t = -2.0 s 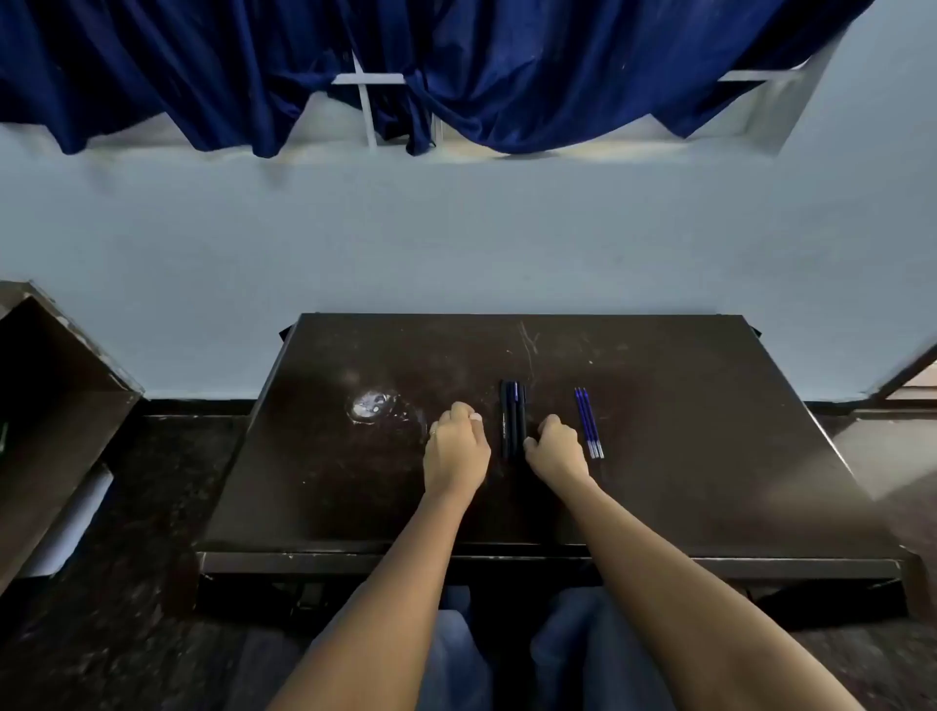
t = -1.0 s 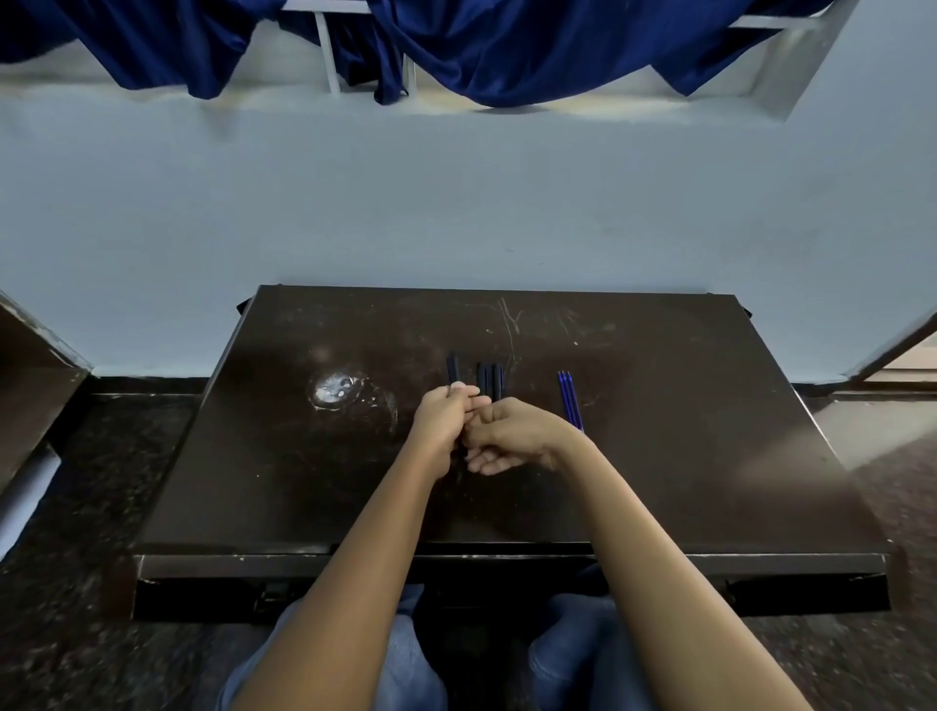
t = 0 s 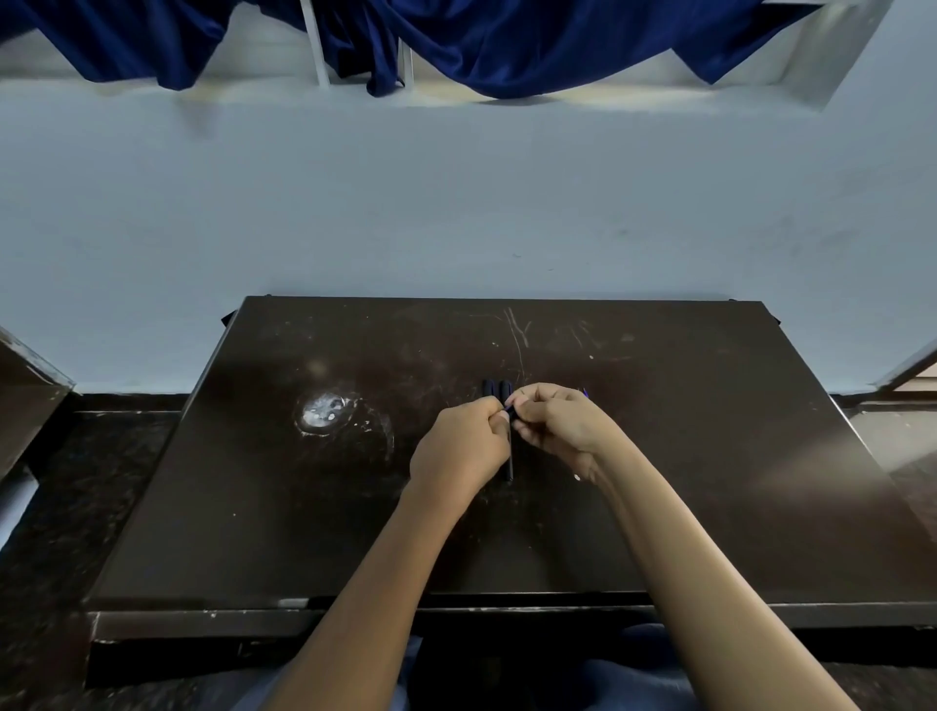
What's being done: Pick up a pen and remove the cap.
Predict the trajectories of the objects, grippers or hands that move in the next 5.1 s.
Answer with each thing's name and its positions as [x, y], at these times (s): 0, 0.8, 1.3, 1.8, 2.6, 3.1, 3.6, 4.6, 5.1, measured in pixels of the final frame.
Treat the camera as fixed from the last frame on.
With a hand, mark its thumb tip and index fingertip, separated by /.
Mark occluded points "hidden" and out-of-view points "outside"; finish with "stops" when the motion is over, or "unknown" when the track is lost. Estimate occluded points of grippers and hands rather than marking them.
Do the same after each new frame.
black pen barrel: [501, 415] [485, 407] hidden hidden hidden hidden hidden hidden [504, 396]
black pen cap with blue clip: [511, 406] [535, 451] [527, 466] stops
black pen grip with blue tip: hidden [493, 395] [520, 391] [531, 374] [533, 387] [534, 360] [541, 386] [526, 363] [519, 372]
left hand: [496, 406]/[499, 421] [479, 401]/[488, 416] [499, 405]/[509, 432] [516, 404]/[522, 428] [508, 395]/[506, 396] [518, 392]/[531, 419] [503, 396]/[504, 392] [505, 382]/[527, 404] [500, 388]/[521, 404]
right hand: [515, 405]/[507, 407] [541, 455]/[549, 457] [505, 392]/[507, 414] [516, 376]/[506, 379] [510, 387]/[494, 388] [519, 361]/[496, 362] [518, 386]/[515, 384] [509, 366]/[505, 373] [515, 380]/[505, 365]

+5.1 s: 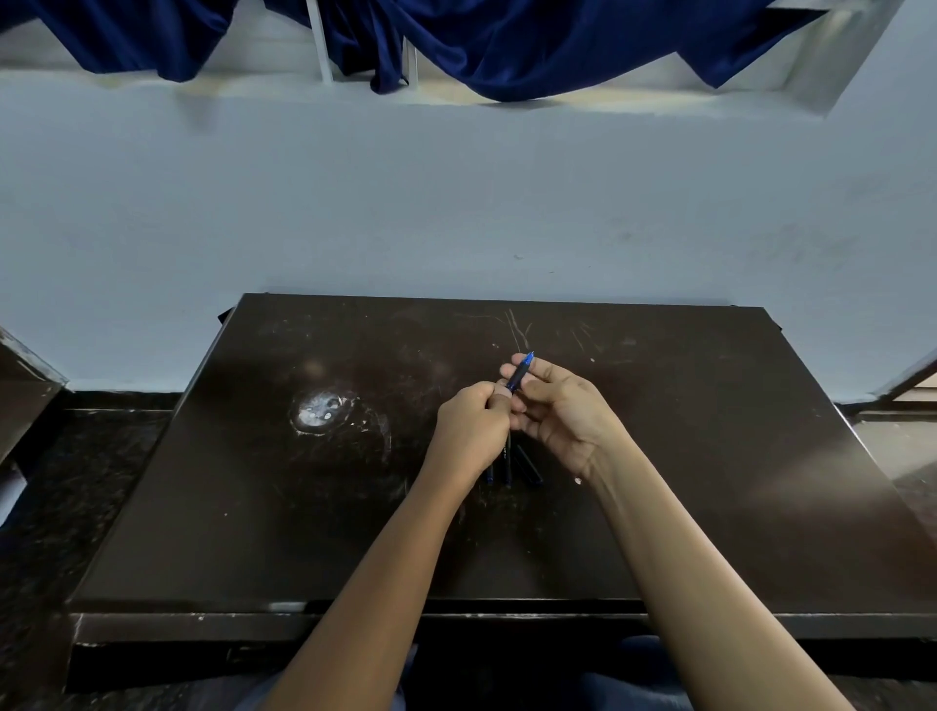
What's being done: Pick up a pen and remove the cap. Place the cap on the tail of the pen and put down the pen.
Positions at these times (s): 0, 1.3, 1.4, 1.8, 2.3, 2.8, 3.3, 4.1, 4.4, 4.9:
black pen barrel: [505, 396] [494, 406] [490, 405] [484, 405] [466, 396] [467, 394] stops
black pen grip with blue tip: [521, 371] [578, 378] [554, 409] [535, 454] [533, 463] stops
blue ink refill: hidden [506, 390] [502, 390] [474, 399] [380, 356] [447, 351] [446, 356] [456, 370] stops
left hand: [501, 387]/[522, 404] [487, 395]/[513, 400] [481, 395]/[507, 399] [475, 397]/[501, 400] [466, 393]/[483, 390] [459, 388]/[482, 387] [461, 388]/[485, 387] [465, 393]/[480, 388] [464, 388]/[486, 393] [460, 386]/[485, 396]
right hand: [516, 380]/[506, 364] [573, 384]/[566, 361] [559, 425]/[544, 411] [536, 445]/[535, 443] [482, 348]/[483, 341] [510, 350]/[493, 350] [513, 353]/[494, 348] [572, 359]/[573, 350] [580, 433]/[596, 428] [580, 416]/[598, 424]

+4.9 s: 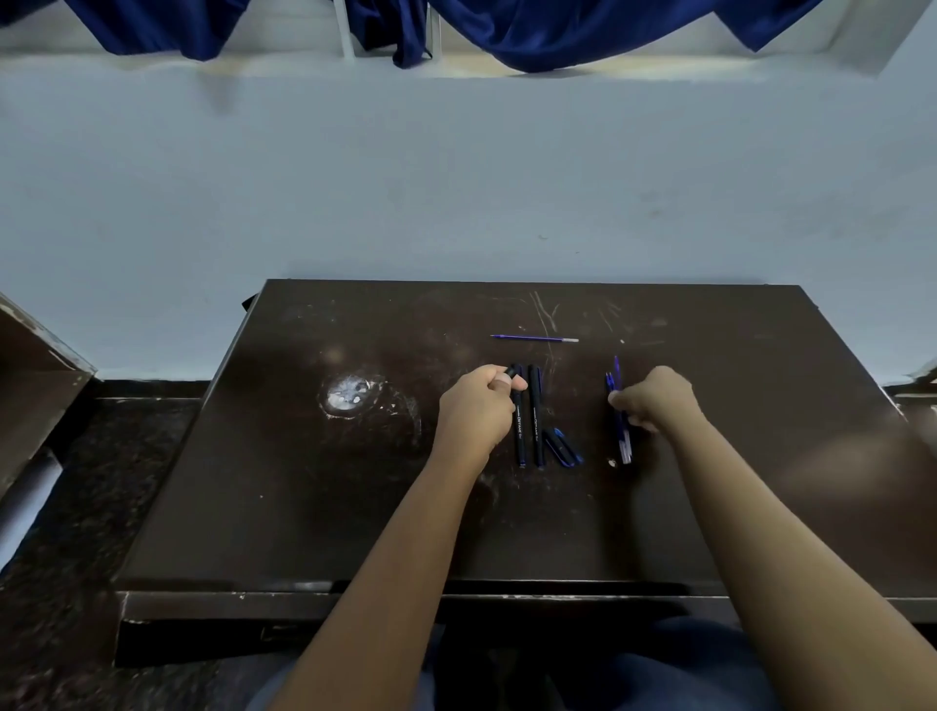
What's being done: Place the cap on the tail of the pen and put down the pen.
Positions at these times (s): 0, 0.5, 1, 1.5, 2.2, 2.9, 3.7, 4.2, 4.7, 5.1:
black pen barrel: [508, 375] [504, 366] [500, 353] [507, 350] [511, 361] [520, 365] [508, 359] [511, 370] [519, 365] [521, 363]
black pen grip with blue tip: [568, 446] [568, 446] [568, 446] [573, 394] [581, 302] [536, 335] [527, 327] [537, 325] stops
blue ink refill: [621, 403] [548, 311] [518, 326] [524, 321] [535, 334] [532, 356] hidden hidden hidden hidden
left hand: [494, 368]/[518, 377] [490, 360]/[520, 368] [487, 352]/[517, 355] [491, 345]/[520, 350] [495, 354]/[524, 359] [508, 363]/[536, 367] [487, 351]/[513, 359] [522, 360]/[517, 363] [507, 342]/[528, 368] [508, 346]/[533, 375]
right hand: [612, 398]/[632, 406] [552, 302]/[546, 304] [538, 368]/[524, 360] [549, 439]/[568, 425] [599, 280]/[596, 286] [543, 311]/[547, 305] [519, 331]/[525, 313] [529, 330]/[533, 314] stops

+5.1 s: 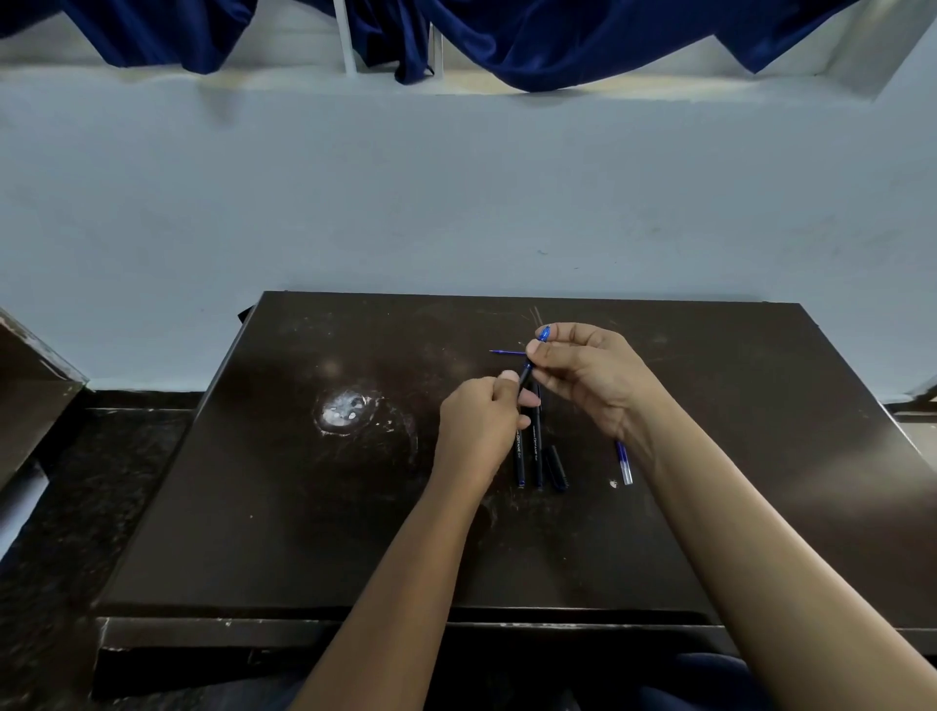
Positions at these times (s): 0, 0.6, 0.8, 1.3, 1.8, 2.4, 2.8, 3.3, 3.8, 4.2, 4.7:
black pen barrel: [521, 383] [527, 380] [531, 382] [526, 392] [522, 396] [525, 400] [509, 403] [535, 409] [558, 429] [576, 459] [578, 453]
black pen cap with blue clip: [556, 468] [556, 468] [556, 468] [556, 468] [554, 408] [556, 364] [530, 382] [542, 379] [551, 376] [562, 406] [567, 398]
black pen grip with blue tip: [539, 342] [540, 343] [539, 344] [533, 364] [531, 370] hidden hidden hidden hidden hidden hidden
left hand: [509, 365]/[534, 394] [514, 364]/[535, 383] [514, 368]/[548, 388] [502, 390]/[526, 395] [495, 389]/[515, 395] [500, 392]/[517, 399] [499, 394]/[507, 397] [506, 390]/[507, 394] [552, 427]/[550, 418] [529, 423]/[519, 421] [521, 421]/[515, 425]
right hand: [524, 348]/[533, 335] [525, 344]/[530, 339] [531, 353]/[510, 338] [533, 390]/[537, 387] [564, 419]/[564, 409] [579, 362]/[548, 348] [552, 380]/[522, 371] [549, 385]/[529, 369] [539, 411]/[541, 406] [569, 429]/[570, 429] [580, 421]/[578, 427]

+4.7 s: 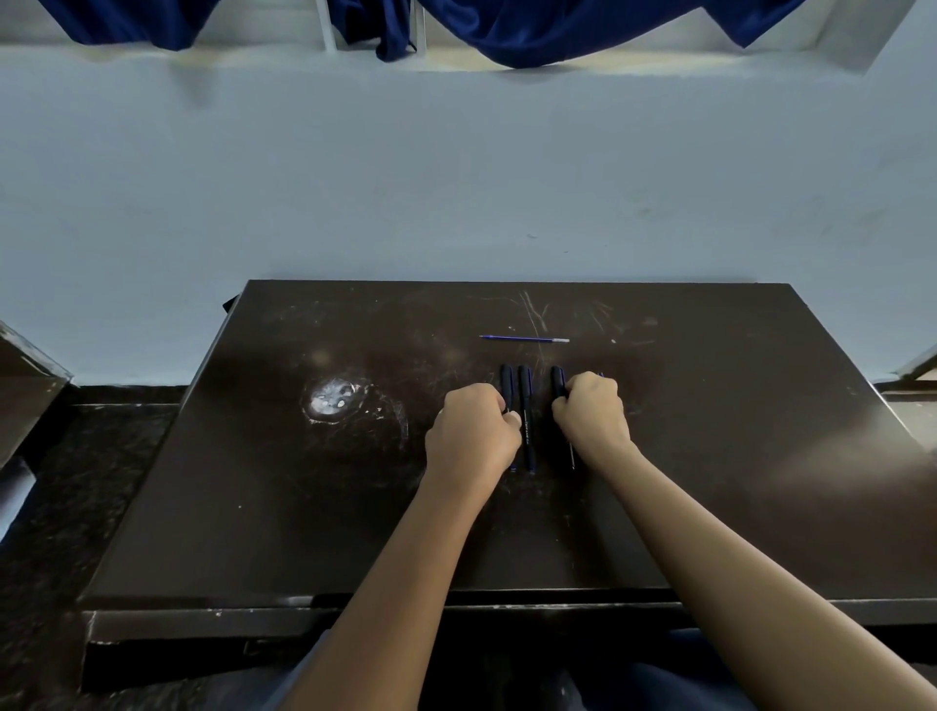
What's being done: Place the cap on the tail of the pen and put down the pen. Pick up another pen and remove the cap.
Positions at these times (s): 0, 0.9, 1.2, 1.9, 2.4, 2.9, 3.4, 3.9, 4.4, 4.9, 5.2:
black pen barrel: [567, 432] [562, 452] stops
black pen barrel: [529, 428] [517, 397] [494, 378] [517, 380] [491, 388] [494, 390] [506, 372] [499, 362] [504, 362] stops
black pen cap with blue clip: [526, 380] [524, 356] [500, 349] [533, 368] [530, 444] [536, 471] stops
black pen grip with blue tip: hidden hidden hidden hidden [500, 375] [506, 375] [522, 352] [513, 338] [514, 338] [516, 347] [522, 346]
left hand: [511, 403]/[505, 408] [482, 365]/[481, 387] [486, 367]/[506, 384] [518, 373]/[516, 401] [485, 379]/[487, 385] [487, 389]/[491, 396] [501, 368]/[511, 400] [498, 359]/[524, 387] [496, 361]/[522, 386] [498, 359]/[524, 387] [505, 366]/[530, 381]
right hand: [571, 404]/[569, 410] [511, 399]/[520, 409] [497, 400]/[497, 405] [529, 343]/[532, 352] [532, 440]/[533, 434] [522, 405]/[530, 411] [498, 352]/[506, 361] [501, 347]/[495, 342] [505, 341]/[497, 348] [513, 353]/[500, 336] [511, 352]/[506, 337]

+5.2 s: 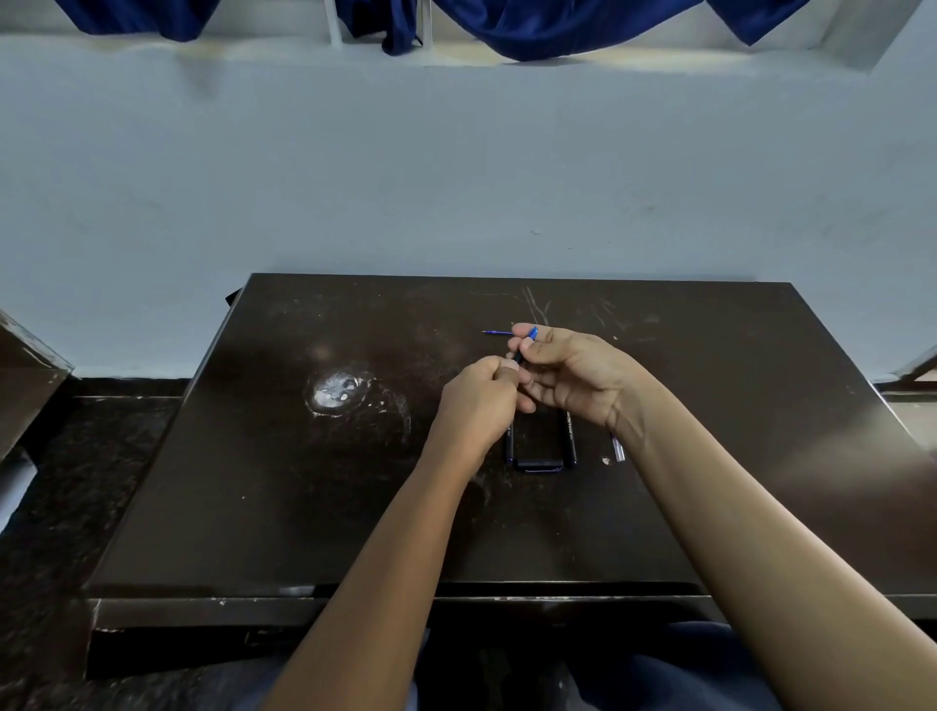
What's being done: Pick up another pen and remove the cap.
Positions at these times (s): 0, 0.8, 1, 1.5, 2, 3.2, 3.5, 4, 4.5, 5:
black pen barrel: [514, 361] [503, 374] [503, 373] [505, 377] [492, 376] hidden hidden hidden [493, 377] [502, 369]
black pen grip with blue tip: [527, 340] [527, 434] [525, 445] [536, 452] stops
blue ink refill: hidden [517, 354] [516, 353] [520, 346] [520, 311] [498, 328] [498, 328] [493, 330] [518, 332] [518, 332]
left hand: [509, 360]/[534, 375] [490, 363]/[517, 374] [488, 362]/[515, 373] [502, 373]/[518, 375] [496, 374]/[515, 372] [499, 378]/[519, 375] [500, 375]/[518, 374] [497, 370]/[520, 375] [488, 376]/[503, 381] [490, 370]/[509, 369]
right hand: [515, 347]/[511, 331] [542, 441]/[522, 432] [543, 445]/[522, 443] [520, 340]/[518, 335] [538, 312]/[517, 309] [517, 329]/[507, 325] [516, 329]/[506, 326] [512, 330]/[503, 327] [559, 320]/[550, 317] [612, 409]/[621, 409]

